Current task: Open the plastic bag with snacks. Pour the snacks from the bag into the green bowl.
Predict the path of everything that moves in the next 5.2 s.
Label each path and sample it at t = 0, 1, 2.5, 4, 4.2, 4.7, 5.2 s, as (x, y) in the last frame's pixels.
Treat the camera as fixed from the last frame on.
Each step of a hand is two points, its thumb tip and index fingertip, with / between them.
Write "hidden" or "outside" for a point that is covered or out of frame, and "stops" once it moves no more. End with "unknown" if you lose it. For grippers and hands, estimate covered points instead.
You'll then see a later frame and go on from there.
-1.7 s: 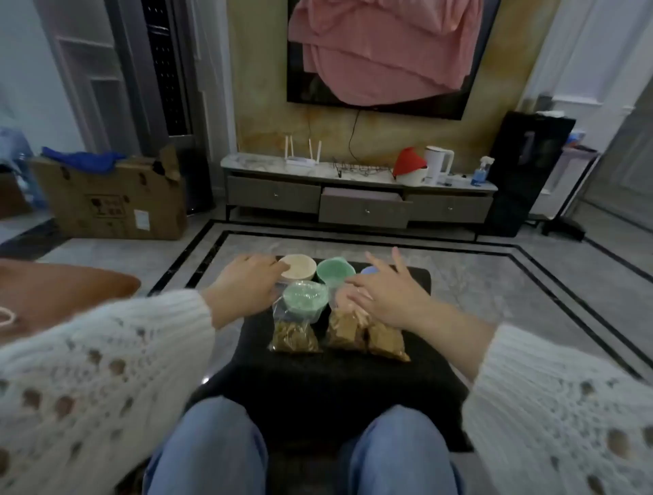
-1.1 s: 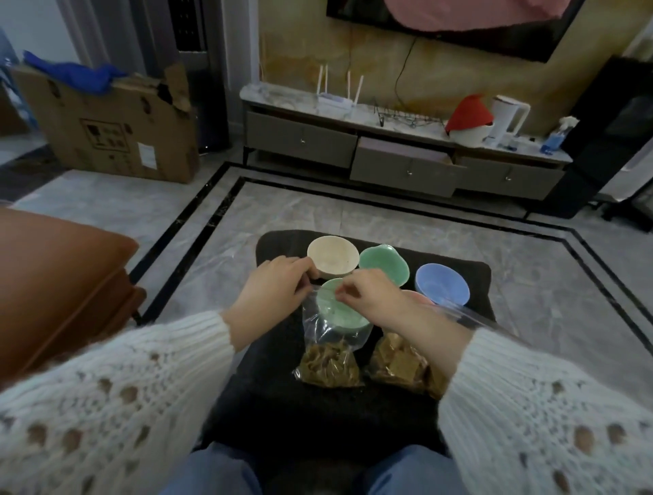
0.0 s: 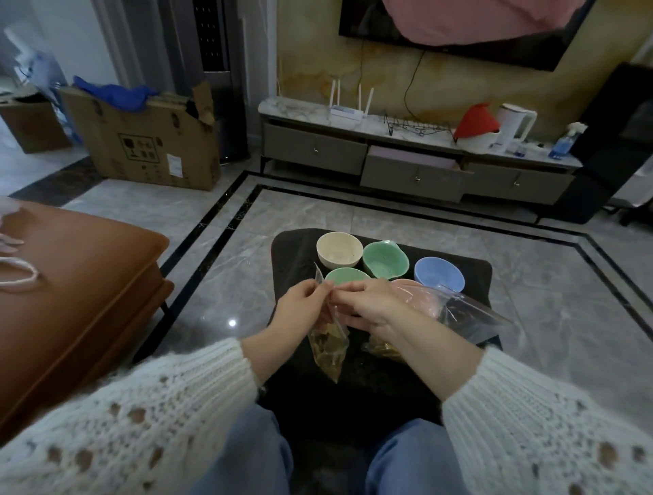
clear zip bag for thin greenish-brown chips: (330, 337) (328, 343) (347, 311) (384, 245) (391, 242) (411, 235) (407, 248)
left hand: (330, 278)/(332, 300) (333, 285)/(330, 306) (305, 290)/(284, 316) (417, 298)/(389, 262) (412, 291)/(383, 254) (365, 200)/(371, 200) (358, 226)/(357, 231)
right hand: (326, 295)/(326, 294) (324, 298)/(323, 300) (359, 259)/(362, 257) (416, 260)/(374, 262) (423, 256)/(392, 260) (435, 234)/(432, 240) (425, 237)/(432, 244)

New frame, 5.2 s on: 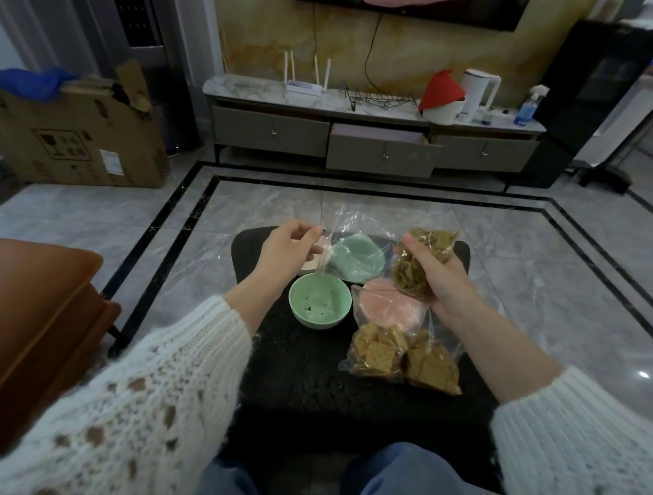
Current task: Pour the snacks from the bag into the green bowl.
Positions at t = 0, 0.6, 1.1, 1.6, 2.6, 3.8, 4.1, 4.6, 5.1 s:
clear zip bag for thin greenish-brown chips: (380, 250) (362, 260) (347, 256) (339, 269) (339, 273) (342, 273) (343, 272) (339, 275) (329, 269)
left hand: (319, 229)/(320, 234) (316, 243)/(319, 245) (298, 254)/(302, 254) (296, 273)/(299, 275) (298, 270)/(302, 271) (306, 284)/(310, 286) (305, 281)/(309, 285) (301, 291)/(304, 295) (298, 290)/(303, 294)
right hand: (400, 239)/(409, 242) (374, 241)/(389, 241) (350, 235)/(366, 229) (344, 250)/(355, 247) (353, 248)/(354, 243) (359, 256)/(357, 251) (357, 251)/(355, 247) (344, 261)/(342, 257) (334, 250)/(333, 246)

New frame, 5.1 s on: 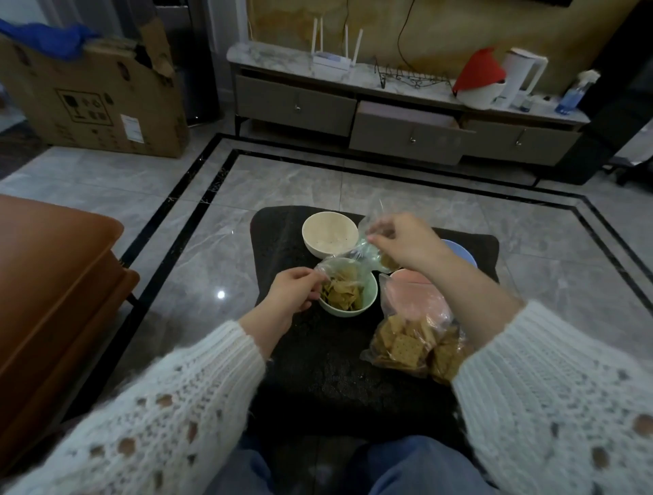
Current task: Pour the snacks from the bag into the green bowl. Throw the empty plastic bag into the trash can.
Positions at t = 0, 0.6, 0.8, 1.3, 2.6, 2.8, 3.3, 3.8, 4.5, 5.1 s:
clear zip bag for thin greenish-brown chips: (359, 255) (354, 239) (358, 255) (358, 235) (360, 208) (334, 217) (114, 329) outside outside outside
left hand: (324, 274)/(330, 279) (325, 269)/(327, 272) (326, 278)/(327, 279) (322, 257)/(329, 260) (314, 243)/(299, 243) (285, 261)/(291, 254) (59, 391)/(62, 391) outside outside outside
right hand: (367, 236)/(365, 231) (359, 221)/(366, 214) (361, 238)/(366, 233) (371, 223)/(373, 216) (405, 194)/(412, 189) (373, 186)/(375, 183) (156, 354)/(173, 313) (70, 484)/(63, 482) (105, 493)/(91, 481) (55, 482)/(47, 485)

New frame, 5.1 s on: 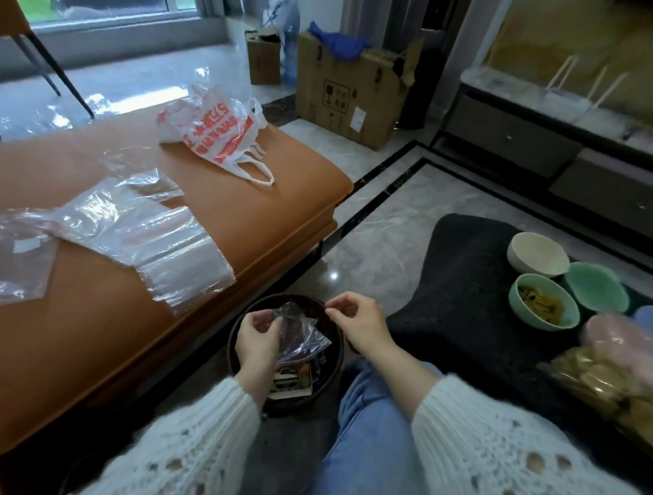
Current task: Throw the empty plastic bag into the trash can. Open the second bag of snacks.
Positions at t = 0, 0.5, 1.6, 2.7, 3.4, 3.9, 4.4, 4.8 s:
clear zip bag for square yellow crackers: (600, 365) (600, 365) (591, 362) (565, 355) (555, 365) (571, 349) (559, 358) (582, 357)
left hand: (281, 317)/(274, 312) (489, 300)/(498, 322) (613, 389)/(582, 352) (639, 346)/(617, 356) (610, 335)/(623, 357) (625, 322)/(638, 342) (594, 336)/(578, 355) (571, 319)/(554, 336)
right hand: (329, 312)/(327, 311) (553, 339)/(541, 328) outside (626, 352)/(625, 344) (616, 354)/(624, 345) (635, 329)/(642, 336) outside outside

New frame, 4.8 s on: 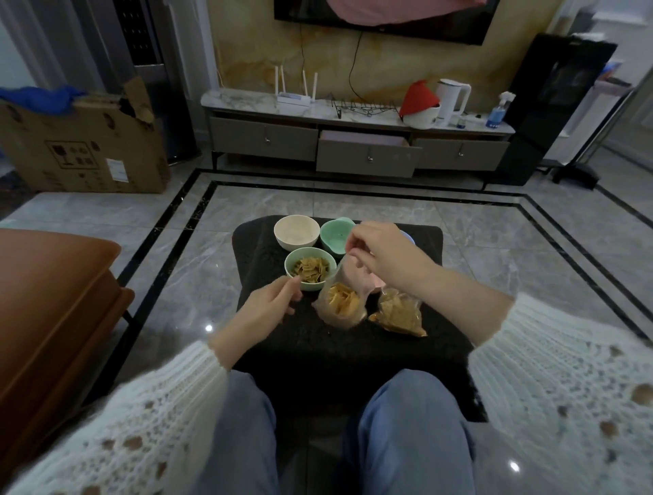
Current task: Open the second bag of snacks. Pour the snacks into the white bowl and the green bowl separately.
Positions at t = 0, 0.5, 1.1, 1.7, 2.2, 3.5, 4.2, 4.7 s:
clear zip bag for square yellow crackers: (344, 294) (329, 271) (317, 189) (339, 175) (326, 184) (325, 210) (317, 216) (319, 209)
left hand: (299, 279)/(302, 297) (330, 322)/(316, 260) (345, 249)/(317, 215) (373, 210)/(346, 207) (282, 147)/(293, 159) (291, 192)/(291, 196) (287, 208)/(287, 211) (283, 206)/(284, 209)
right hand: (353, 251)/(352, 252) (333, 218)/(332, 220) (393, 190)/(367, 201) (365, 195)/(331, 201) (347, 189)/(337, 189) (332, 206)/(336, 200) (323, 209)/(329, 204) (325, 200)/(329, 196)

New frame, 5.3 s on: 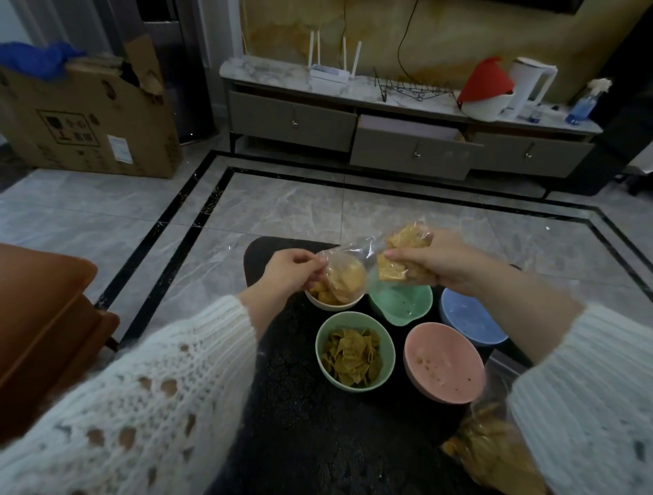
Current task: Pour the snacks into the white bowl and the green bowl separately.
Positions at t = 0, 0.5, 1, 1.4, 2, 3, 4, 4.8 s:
clear zip bag for square yellow crackers: (369, 260) (368, 259) (375, 261) (381, 248) (435, 228) (430, 283) (425, 277) (437, 261)
left hand: (325, 261)/(326, 266) (315, 251)/(317, 256) (324, 267)/(326, 272) (331, 254)/(333, 261) (370, 227)/(369, 230) (377, 269)/(375, 272) (375, 276)/(373, 279) (380, 268)/(379, 279)
right hand: (382, 260)/(389, 243) (380, 247)/(386, 233) (387, 252)/(389, 238) (389, 245)/(393, 229) (453, 227)/(452, 214) (456, 274)/(452, 263) (450, 266)/(453, 271) (466, 248)/(463, 247)

